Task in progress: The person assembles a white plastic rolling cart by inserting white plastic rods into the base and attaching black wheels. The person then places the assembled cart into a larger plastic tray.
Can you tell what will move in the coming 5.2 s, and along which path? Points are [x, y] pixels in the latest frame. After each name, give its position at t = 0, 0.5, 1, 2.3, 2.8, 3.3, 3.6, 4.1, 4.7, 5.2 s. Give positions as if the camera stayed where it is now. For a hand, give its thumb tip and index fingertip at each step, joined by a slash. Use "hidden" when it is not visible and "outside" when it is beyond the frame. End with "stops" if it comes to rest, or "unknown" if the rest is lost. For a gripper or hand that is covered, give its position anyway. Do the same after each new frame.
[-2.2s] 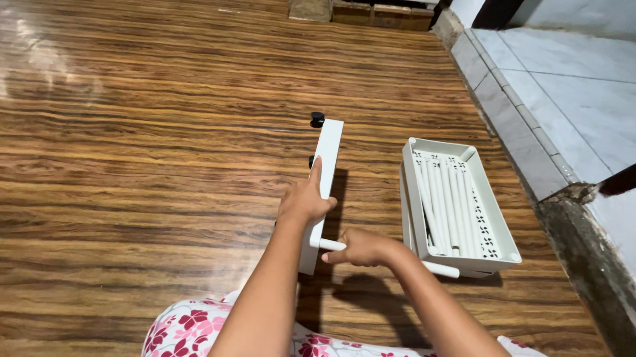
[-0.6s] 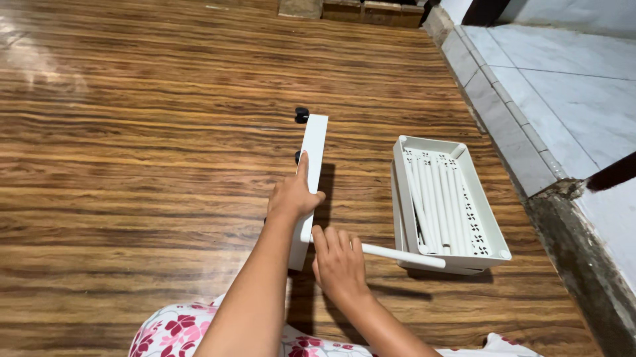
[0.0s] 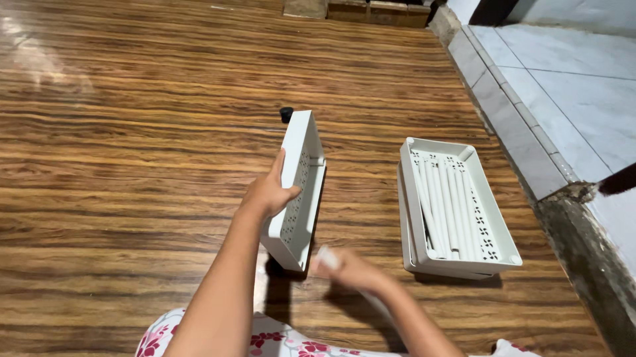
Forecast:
white perforated cart base tray: [296, 188] [299, 192] [298, 201] [314, 192] [322, 187] [323, 188] [322, 188] [326, 189] [335, 189] [335, 188]
white plastic rod: [360, 288] [461, 203] [465, 210] stops
black caster wheel: [273, 267] [273, 270] hidden hidden [331, 247] [334, 244] [333, 243] [334, 250] [332, 247] [341, 256]
black caster wheel: hidden hidden hidden [327, 119] [342, 118] [346, 120] [343, 119] [352, 123] [367, 127] [369, 126]
black caster wheel: [286, 114] [296, 119] hidden [327, 161] [337, 160] [340, 162] [338, 162] [345, 166] [357, 170] [357, 169]
left hand: [297, 193]/[279, 149] [309, 200]/[291, 154] [265, 204]/[250, 182] [309, 203]/[312, 215] [310, 202]/[313, 216] [311, 200]/[314, 213] [310, 200]/[312, 213] [312, 202]/[314, 211] stops
right hand: [325, 261]/[322, 265] [454, 216]/[459, 203] [419, 244]/[431, 222] [333, 223]/[335, 234] [330, 235]/[336, 230] [339, 228]/[344, 236] [338, 231]/[339, 241] [329, 247]/[336, 238] [328, 246]/[338, 236] [336, 239]/[337, 262]

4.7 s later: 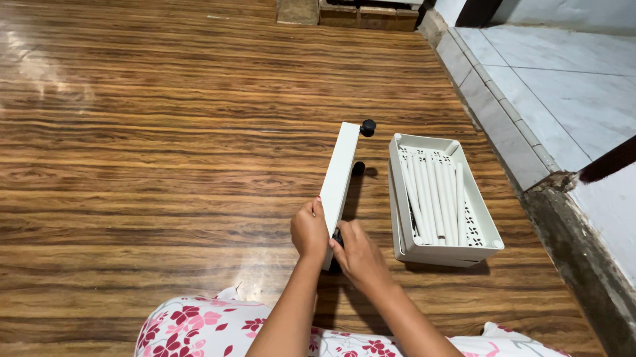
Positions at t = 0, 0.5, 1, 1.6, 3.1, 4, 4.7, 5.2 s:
white perforated cart base tray: [338, 186] [338, 185] [335, 189] [329, 192] [326, 196] [337, 193] [323, 195] [322, 194]
black caster wheel: [338, 237] [345, 248] [422, 224] [434, 223] stops
black caster wheel: [368, 128] [369, 127] [367, 129] [358, 111] [344, 219] [361, 225] [346, 212] [341, 214]
black caster wheel: [359, 169] [359, 168] [359, 169] hidden [359, 134] [369, 135] [353, 131] [353, 130]
left hand: [318, 199]/[319, 207] [319, 199]/[321, 204] [315, 199]/[318, 204] [315, 250]/[316, 257] [333, 149]/[320, 147] [341, 148]/[328, 147] [326, 145]/[315, 149] [325, 144]/[313, 148]
right hand: [334, 237]/[342, 229] [340, 233]/[341, 255] [430, 213]/[420, 219] [343, 207]/[350, 197] [345, 202]/[348, 209] [354, 204]/[355, 233] [346, 212]/[349, 206] [330, 234]/[341, 202]

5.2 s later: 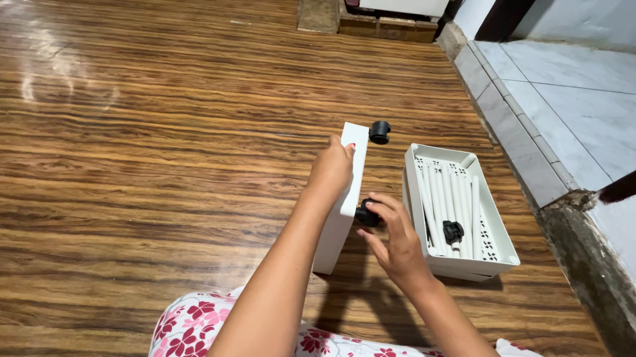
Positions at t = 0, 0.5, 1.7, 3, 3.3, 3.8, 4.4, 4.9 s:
white perforated cart base tray: [345, 193] [327, 193] [373, 205] [361, 198] [359, 199] [364, 199] stops
black caster wheel: [368, 212] [409, 238] [441, 231] stops
black caster wheel: [380, 132] [351, 118] [409, 163] [366, 270] [366, 264] [372, 260] [369, 258] [372, 263]
black caster wheel: hidden [357, 207] hidden [391, 147] [386, 145] [396, 148] stops
left hand: [351, 144]/[338, 148] [318, 136]/[310, 141] [363, 196]/[360, 202] [355, 211]/[349, 225] [351, 204]/[345, 219] [355, 204]/[350, 215] [355, 201]/[350, 213] [358, 200]/[354, 214]
right hand: [356, 232]/[369, 201] [415, 223]/[403, 239] [397, 199]/[385, 192] [352, 280]/[367, 257] [353, 266]/[370, 259] [363, 243]/[369, 264] [380, 260]/[375, 264] [380, 249]/[372, 265]

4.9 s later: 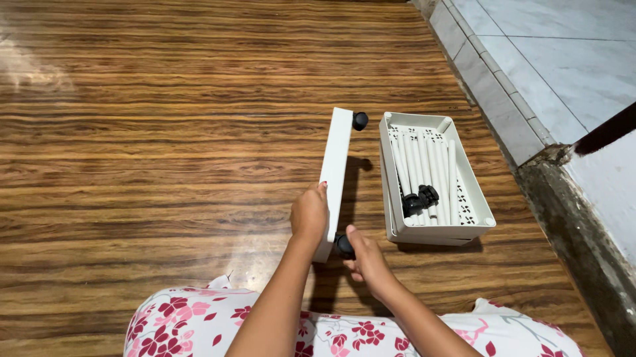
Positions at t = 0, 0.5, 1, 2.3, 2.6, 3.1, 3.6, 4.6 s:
black caster wheel: [345, 245] [344, 239] [341, 233] [344, 233] [337, 232] [338, 233] [339, 235] [353, 236]
right hand: [351, 230]/[346, 246] [337, 241]/[344, 228] [347, 229]/[352, 222] [346, 210]/[348, 241] [335, 245]/[345, 220] [336, 248]/[336, 235] [332, 253]/[337, 247] [339, 244]/[350, 242]

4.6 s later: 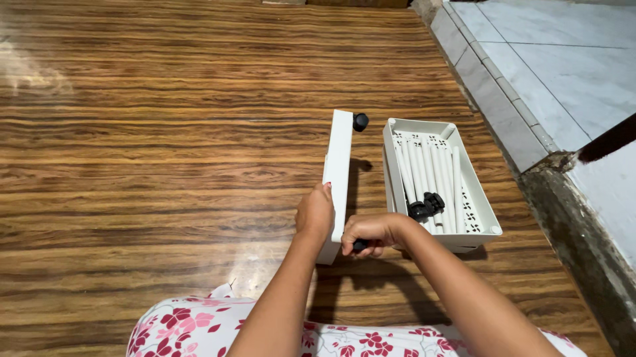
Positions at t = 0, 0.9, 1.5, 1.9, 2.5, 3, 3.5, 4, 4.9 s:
white perforated cart base tray: [337, 180] [337, 180] [341, 183] [348, 193] [314, 191] [343, 172] [327, 181] [339, 181] [341, 203]
black caster wheel: [361, 244] [372, 239] [447, 218] [451, 226] stops
black caster wheel: [360, 122] [373, 124] [371, 122] [382, 142] [334, 199] [334, 192] [353, 232] [359, 219] [470, 221]
left hand: [327, 183]/[325, 193] [323, 179]/[319, 187] [324, 194]/[323, 201] [328, 253]/[326, 255] [289, 177]/[299, 179] [335, 135]/[331, 156] [312, 126]/[312, 146] [332, 131]/[328, 152] [346, 244]/[327, 231]
right hand: [345, 251]/[356, 249] [363, 254]/[371, 229] [455, 228]/[425, 211] [354, 203]/[400, 164] [311, 220]/[329, 189] [322, 202]/[346, 196] [354, 209]/[363, 251] [369, 205]/[354, 233] [404, 220]/[397, 210]

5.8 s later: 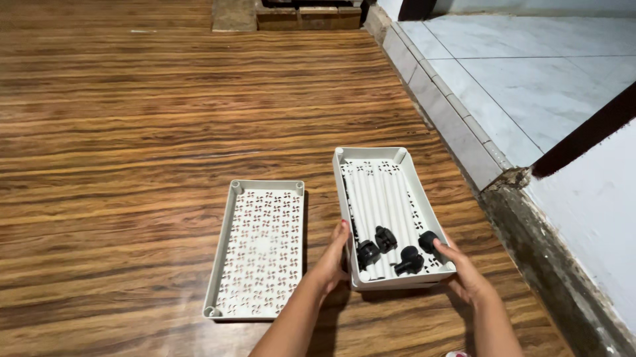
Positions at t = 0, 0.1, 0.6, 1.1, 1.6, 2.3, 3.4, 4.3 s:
black caster wheel: [386, 239] [378, 236] [334, 245] hidden hidden hidden hidden hidden
black caster wheel: [367, 254] [359, 255] [313, 265] hidden hidden hidden hidden hidden
black caster wheel: [409, 261] [402, 258] [357, 261] [357, 261] [357, 261] [357, 261] [357, 261] hidden
black caster wheel: [430, 243] [422, 240] [391, 255] [391, 255] [391, 255] [391, 255] [391, 255] [476, 241]
white perforated plastic tray: [389, 216] [383, 212] [345, 222] [345, 222] [345, 222] [345, 222] [345, 222] [425, 194]
white perforated plastic tray: [386, 233] [381, 227] [344, 222] stops
bunch of white plastic rods: [382, 216] [375, 214] [337, 221] [338, 223] [352, 205] [357, 210] [345, 225] [418, 193]
left hand: [351, 226]/[341, 224] [357, 236]/[337, 223] [314, 237]/[288, 215] [336, 211]/[306, 212] [351, 191]/[346, 185] [334, 183]/[337, 183] [340, 185]/[323, 167] [381, 203]/[367, 183]
right hand: [434, 243]/[434, 231] [421, 252]/[418, 240] [393, 245]/[404, 212] [344, 206]/[350, 217] [347, 217]/[353, 197] [387, 216]/[375, 192] [359, 200]/[366, 182] [465, 204]/[465, 206]

